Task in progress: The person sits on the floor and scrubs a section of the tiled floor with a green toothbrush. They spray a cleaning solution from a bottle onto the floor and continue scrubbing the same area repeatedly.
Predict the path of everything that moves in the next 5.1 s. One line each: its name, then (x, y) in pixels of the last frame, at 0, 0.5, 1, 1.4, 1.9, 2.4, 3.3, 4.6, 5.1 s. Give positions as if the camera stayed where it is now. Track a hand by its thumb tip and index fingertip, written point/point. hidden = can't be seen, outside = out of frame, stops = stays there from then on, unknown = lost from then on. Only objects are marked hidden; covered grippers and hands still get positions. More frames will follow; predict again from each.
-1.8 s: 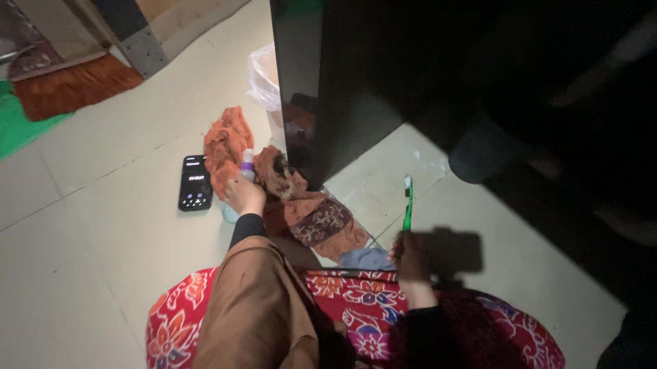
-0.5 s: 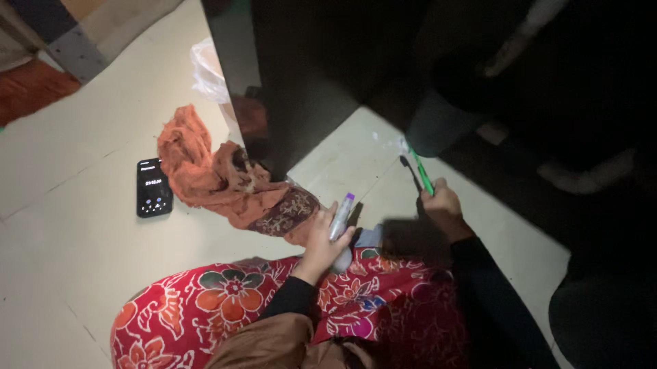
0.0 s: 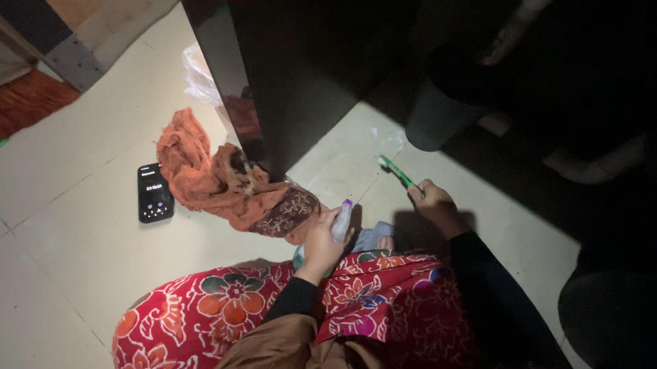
green toothbrush: (400, 175) (399, 178) (397, 180) (395, 181) (394, 185) (390, 178) (392, 186) (376, 193) (398, 180)
spray bottle with purple nozzle: (335, 232) (333, 230) (332, 230) (332, 230) (280, 194) (277, 204) stops
left hand: (350, 231)/(340, 208) (351, 226)/(339, 218) (350, 227)/(336, 218) (351, 227)/(339, 221) (303, 189)/(281, 175) (301, 210)/(257, 218) (331, 230)/(325, 222) (323, 224)/(322, 217) (324, 225)/(322, 217)
right hand: (412, 189)/(420, 191) (414, 193)/(417, 193) (411, 192)/(418, 194) (409, 190)/(418, 195) (407, 196)/(418, 196) (411, 189)/(408, 187) (415, 205)/(414, 197) (405, 191)/(407, 191) (418, 185)/(423, 187)

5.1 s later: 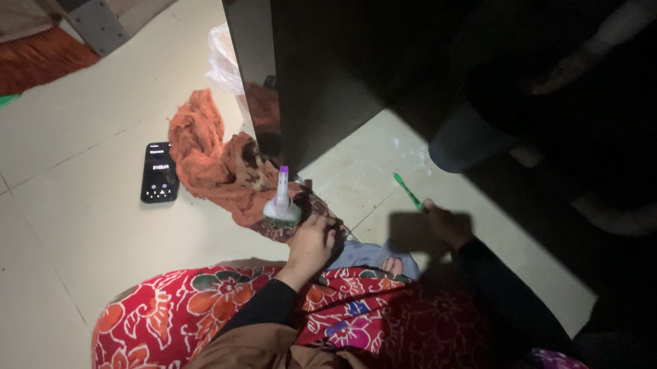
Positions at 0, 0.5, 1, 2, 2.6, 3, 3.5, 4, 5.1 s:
green toothbrush: (410, 193) (410, 193) (424, 181) (408, 197) (386, 194) (363, 205) (366, 201) (348, 227) (358, 210)
left hand: (331, 232)/(330, 224) (329, 234)/(329, 226) (331, 234)/(329, 225) (332, 236)/(329, 227) (333, 240)/(329, 229) (335, 245)/(329, 234) (334, 249)/(330, 239) (334, 253)/(329, 242) (327, 263)/(326, 246)
right hand: (430, 201)/(434, 204) (438, 200)/(439, 207) (432, 199)/(434, 203) (409, 222)/(415, 219) (392, 229)/(397, 222) (383, 232)/(387, 226) (387, 220)/(391, 219) (375, 236)/(379, 237) (384, 234)/(385, 228)

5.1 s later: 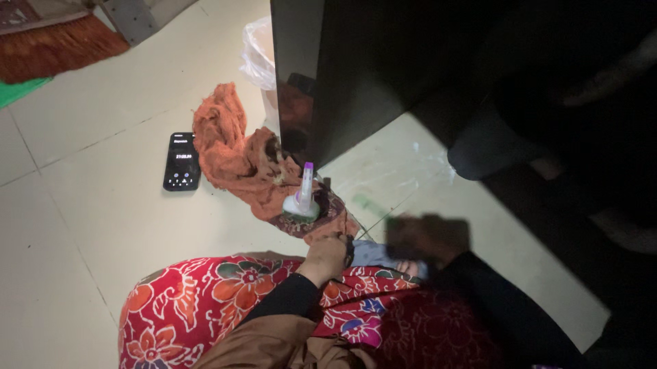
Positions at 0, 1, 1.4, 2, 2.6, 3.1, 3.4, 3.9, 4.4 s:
green toothbrush: (377, 209) (429, 195) (386, 200) (353, 209) (362, 227) (356, 229) (366, 213) (370, 206) (365, 203)
left hand: (341, 260)/(340, 243) (344, 261)/(341, 247) (343, 264)/(340, 248) (340, 266)/(340, 251) (343, 280)/(338, 257) (343, 268)/(337, 244) (340, 265)/(336, 248) (351, 250)/(346, 237) (354, 242)/(352, 229)
right hand: (402, 234)/(403, 229) (427, 216)/(429, 214) (400, 219)/(400, 215) (372, 225)/(370, 220) (386, 228)/(388, 229) (380, 230)/(381, 231) (394, 216)/(391, 214) (397, 209)/(393, 204) (394, 212)/(391, 205)

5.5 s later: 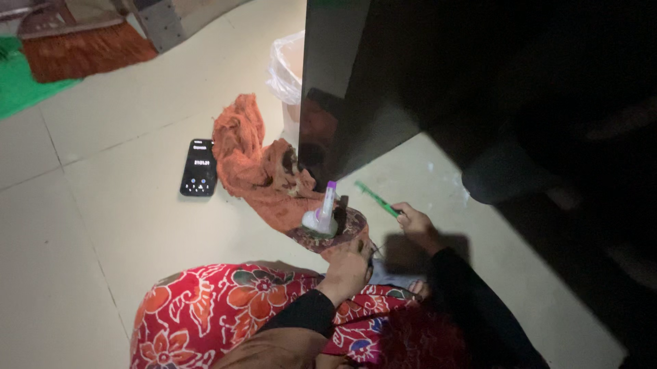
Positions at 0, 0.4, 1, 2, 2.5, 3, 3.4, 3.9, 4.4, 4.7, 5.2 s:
green toothbrush: (381, 202) (377, 235) (377, 240) (475, 219) (400, 211) (409, 202) (457, 193) (410, 194) (373, 241) (386, 228) (420, 218)
left hand: (368, 268)/(366, 247) (350, 288)/(349, 273) (347, 297)/(349, 278) (354, 305)/(347, 270) (352, 295)/(350, 271) (355, 303)/(351, 273) (357, 302)/(351, 268) (355, 297)/(351, 270) (354, 297)/(349, 276) (350, 296)/(348, 276) (349, 286)/(349, 254)
right hand: (401, 215)/(397, 209) (401, 247)/(396, 238) (404, 254)/(395, 248) (457, 221)/(464, 215) (416, 225)/(416, 220) (420, 220)/(419, 216) (453, 204)/(458, 200) (421, 214)/(418, 205) (399, 244)/(392, 236) (412, 230)/(408, 222) (439, 233)/(437, 228)

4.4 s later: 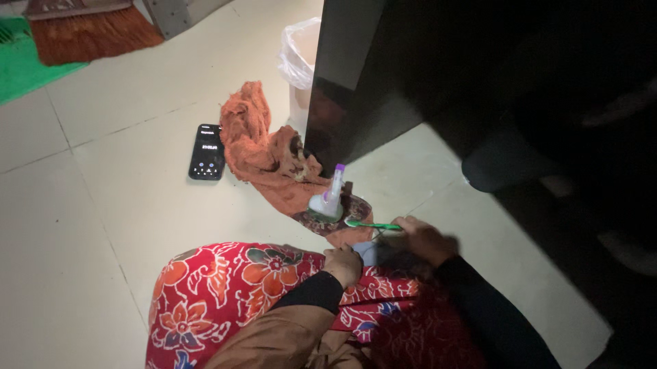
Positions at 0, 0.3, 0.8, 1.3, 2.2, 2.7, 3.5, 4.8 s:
green toothbrush: (377, 225) (390, 213) (423, 205) (400, 220) (427, 207) (379, 215) (384, 203) (397, 182)
left hand: (357, 280)/(352, 260) (353, 279)/(351, 260) (353, 270)/(352, 239) (347, 258)/(343, 244) (372, 229)/(376, 207) (362, 242)/(360, 233) (371, 278)/(369, 262) (377, 264)/(375, 251)
right hand: (402, 229)/(395, 222) (416, 214)/(412, 207) (441, 219)/(439, 214) (427, 241)/(429, 235) (444, 222)/(447, 219) (404, 229)/(405, 236) (413, 217)/(412, 215) (404, 204)/(404, 203)

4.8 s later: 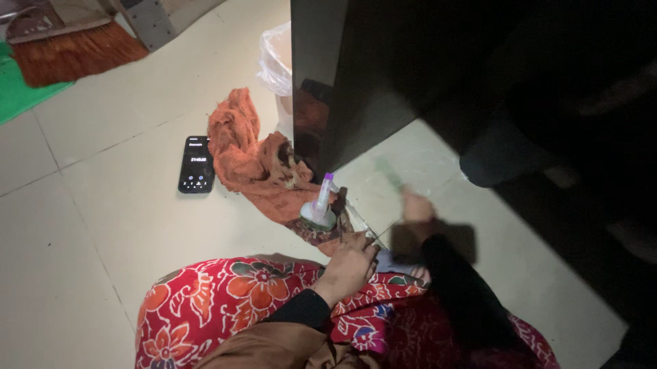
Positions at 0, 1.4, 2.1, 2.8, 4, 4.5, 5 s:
green toothbrush: (393, 179) (361, 231) (387, 217) (415, 204) (446, 206) (430, 199) (392, 207)
left hand: (374, 266)/(371, 253) (358, 278)/(357, 265) (361, 285)/(357, 270) (361, 281)/(362, 268) (363, 278)/(364, 266) (362, 275)/(363, 266) (359, 275)/(363, 266)
right hand: (401, 202)/(402, 201) (390, 236)/(388, 234) (413, 224)/(410, 222) (421, 226)/(422, 222) (456, 226)/(457, 227) (434, 225)/(438, 220) (418, 218)/(420, 214)

